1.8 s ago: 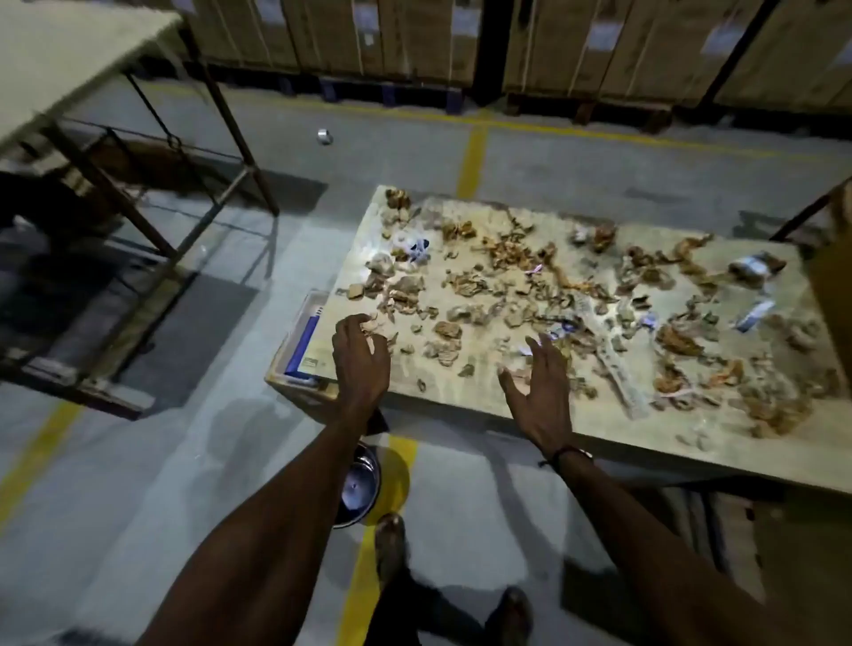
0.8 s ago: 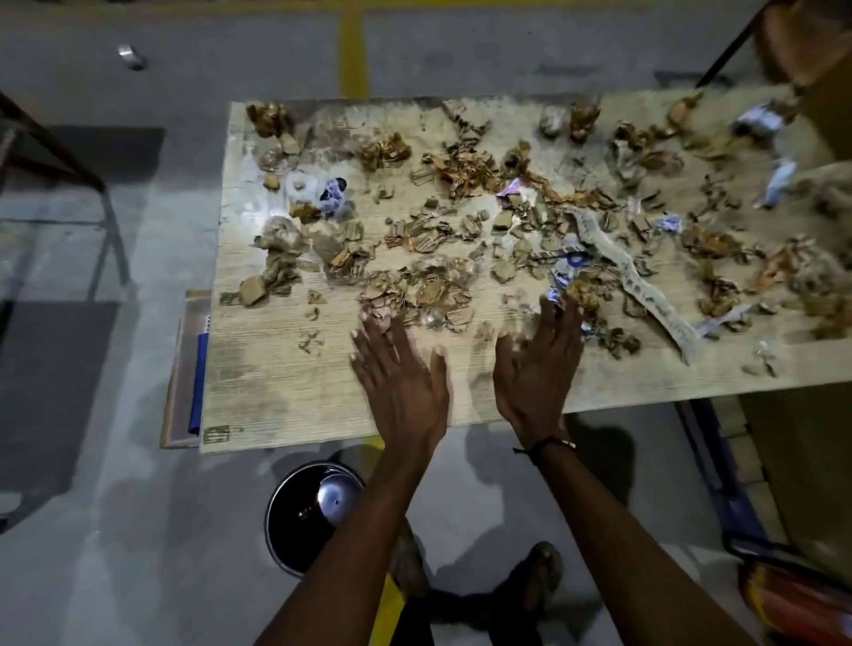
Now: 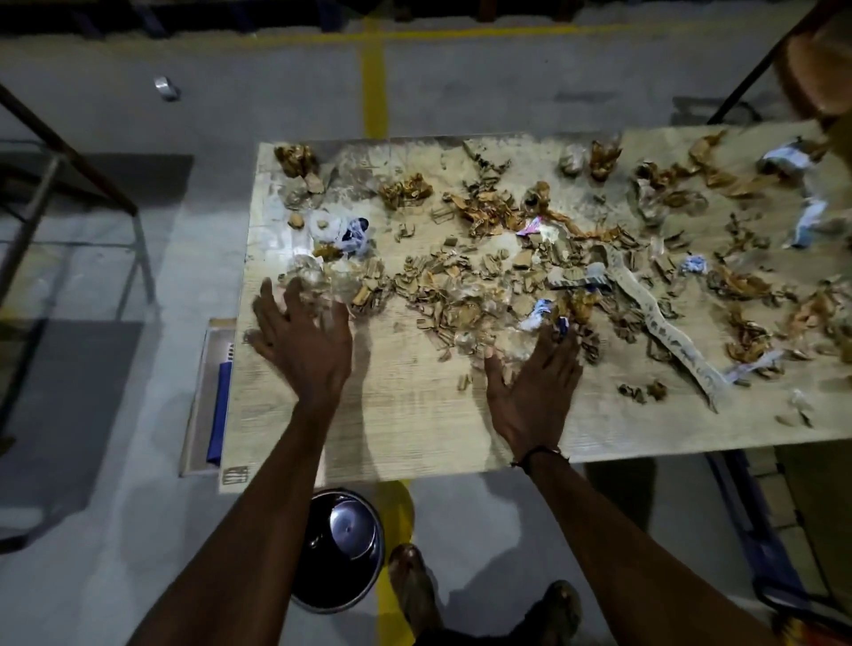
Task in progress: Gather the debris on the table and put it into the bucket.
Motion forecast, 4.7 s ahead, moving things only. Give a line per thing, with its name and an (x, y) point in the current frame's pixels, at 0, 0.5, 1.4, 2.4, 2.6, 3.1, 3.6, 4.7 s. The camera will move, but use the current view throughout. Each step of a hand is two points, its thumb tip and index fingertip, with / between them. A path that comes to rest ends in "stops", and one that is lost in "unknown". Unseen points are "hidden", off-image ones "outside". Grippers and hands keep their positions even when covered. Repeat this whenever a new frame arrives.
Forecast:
brown paper and cardboard scraps: (493, 266) (504, 267) (513, 278) (553, 265) (549, 265) (547, 265) (529, 257) (550, 275)
left hand: (334, 301)/(301, 285) (409, 292)/(389, 277) (372, 301)/(352, 283) (521, 310)/(486, 277) (506, 287)/(477, 258) (489, 281)/(482, 258) (339, 167)/(312, 150) (518, 236)/(515, 218)
right hand: (495, 352)/(554, 328) (511, 346)/(560, 321) (533, 344)/(573, 331) (553, 337)/(613, 336) (567, 323)/(630, 315) (571, 310)/(631, 334) (547, 316)/(610, 340) (582, 292)/(635, 308)

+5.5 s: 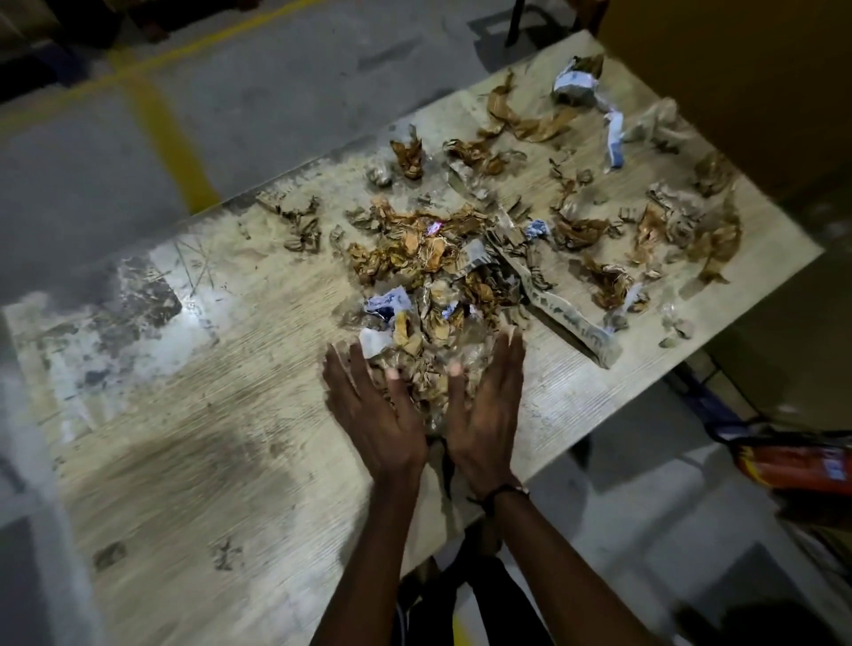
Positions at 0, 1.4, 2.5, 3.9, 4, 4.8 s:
brown paper and cardboard scraps: (429, 300) (427, 303) (428, 298) (435, 235) (441, 237) (472, 246)
bunch of crumpled scraps with long paper strip: (552, 306) (524, 293) (477, 264) (532, 309) stops
left hand: (385, 367)/(352, 343) (362, 224)/(364, 214) (430, 188)/(439, 196) (592, 209)/(573, 195) (589, 223)/(569, 206) (570, 233)/(553, 227)
right hand: (458, 364)/(505, 330) (483, 295)/(512, 267) (485, 224)/(485, 210) (736, 210)/(749, 204) (730, 203)/(734, 203) (668, 277)/(687, 261)

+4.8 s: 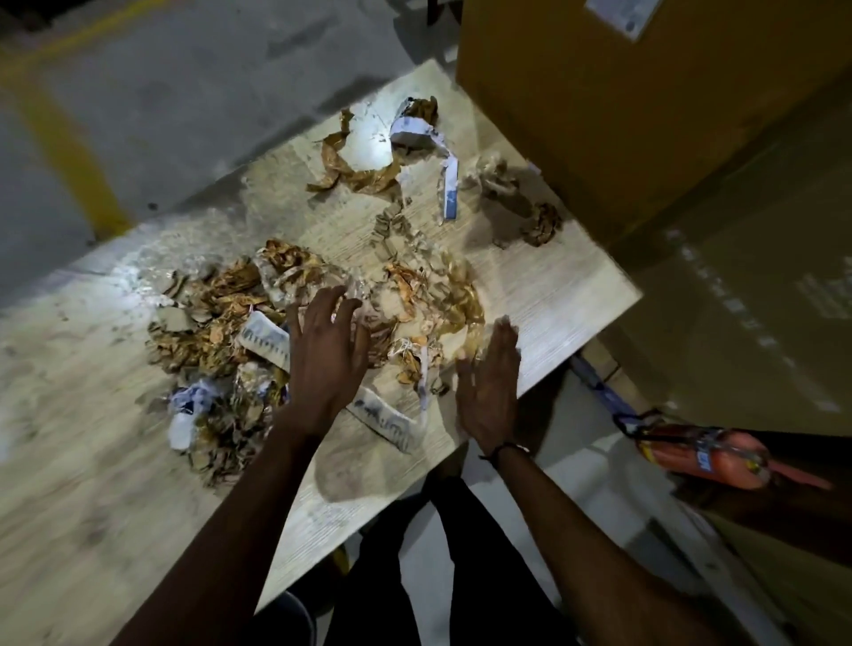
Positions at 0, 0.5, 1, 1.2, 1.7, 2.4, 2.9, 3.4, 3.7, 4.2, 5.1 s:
brown paper and cardboard scraps: (260, 340) (307, 333) (288, 338) (301, 332) (328, 323) (354, 315) (337, 313) (322, 344) (317, 343) (289, 359) (274, 340)
bunch of crumpled scraps with long paper strip: (346, 393) (328, 381) (314, 365) (333, 381) (333, 381) (333, 381) (333, 381) (333, 381) (316, 388) (323, 397) (319, 377)
left hand: (358, 320)/(355, 306) (273, 357)/(257, 324) (272, 354)/(257, 318) (292, 312)/(284, 277) (373, 208)/(378, 177) (440, 146)/(442, 105) (385, 200)/(401, 190) (374, 232)/(385, 230) (343, 195)/(352, 178) (287, 222)/(298, 225) (226, 356)/(211, 333)
right hand: (466, 350)/(501, 322) (407, 376)/(449, 352) (355, 378)/(392, 347) (411, 331)/(444, 305) (406, 263)/(421, 242) (519, 171)/(537, 170) (423, 224)/(424, 208) (408, 257)/(408, 237) (457, 249)/(474, 225) (414, 305)/(424, 279) (328, 306)/(346, 275)

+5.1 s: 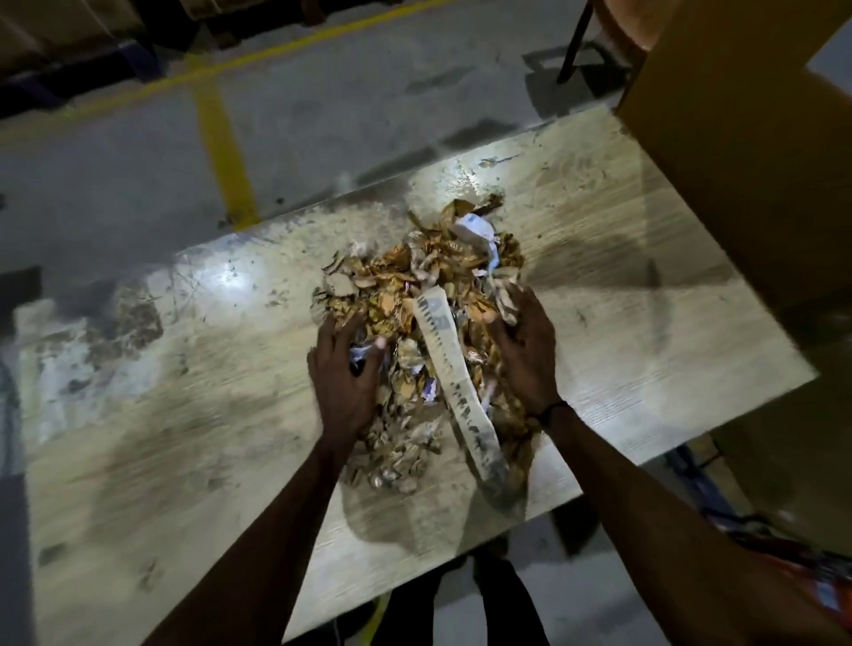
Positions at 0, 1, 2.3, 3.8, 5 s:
brown paper and cardboard scraps: (423, 333) (427, 333) (421, 304) (438, 341) (431, 333)
bunch of crumpled scraps with long paper strip: (455, 380) (444, 402) (437, 374) stops
left hand: (380, 337)/(365, 313) (383, 436)/(344, 422) (366, 352)/(339, 330) (448, 197)/(435, 184) (346, 294)/(330, 274)
right hand: (488, 310)/(502, 286) (522, 402)/(549, 366) (477, 334)/(515, 306) (478, 189)/(486, 181) (500, 260)/(514, 232)

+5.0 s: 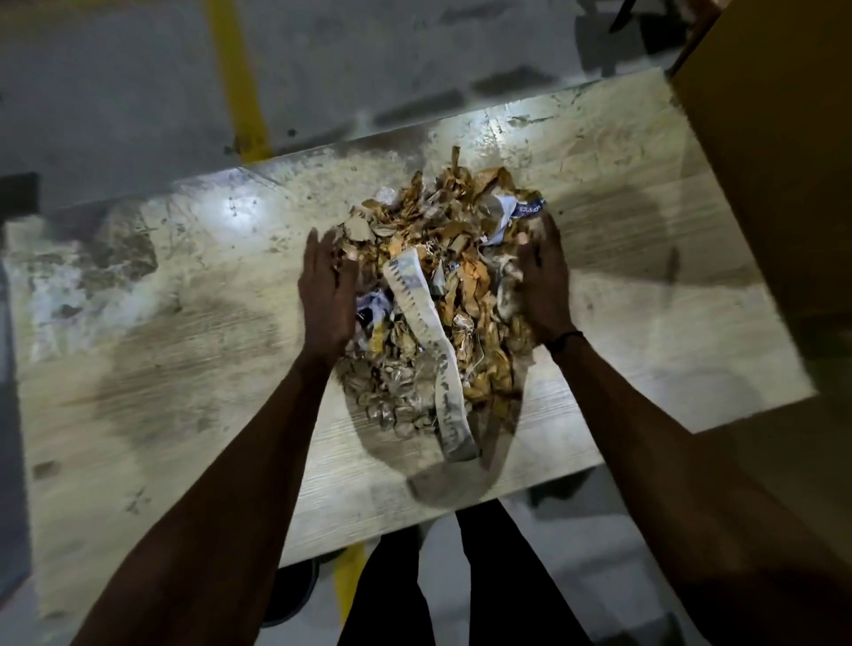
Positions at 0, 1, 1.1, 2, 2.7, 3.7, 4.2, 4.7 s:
brown paper and cardboard scraps: (433, 300) (424, 277) (423, 268) (416, 242) stops
bunch of crumpled scraps with long paper strip: (437, 346) (444, 319) (445, 316) (400, 283) (315, 271) outside outside outside
left hand: (348, 252)/(335, 228) (432, 282)/(422, 255) (434, 280)/(427, 256) (379, 275)/(366, 242) (267, 293)/(246, 221) outside outside outside
right hand: (515, 235)/(534, 206) (467, 281)/(471, 263) (463, 284)/(466, 265) (390, 274)/(387, 245) (296, 297)/(292, 237) outside outside outside

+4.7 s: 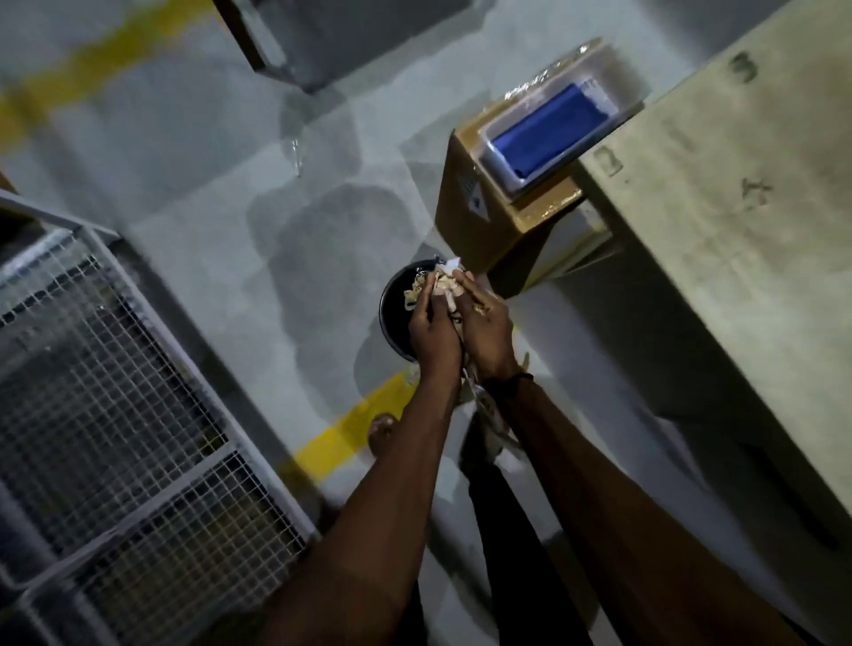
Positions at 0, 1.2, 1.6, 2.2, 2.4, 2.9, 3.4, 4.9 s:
bunch of crumpled scraps with long paper strip: (441, 293) (440, 319) stops
left hand: (444, 293)/(442, 277) (404, 293)/(411, 288) (461, 307)/(477, 301) outside outside outside outside outside
right hand: (452, 295)/(450, 279) (449, 285)/(441, 280) (539, 325)/(521, 316) outside outside outside outside outside

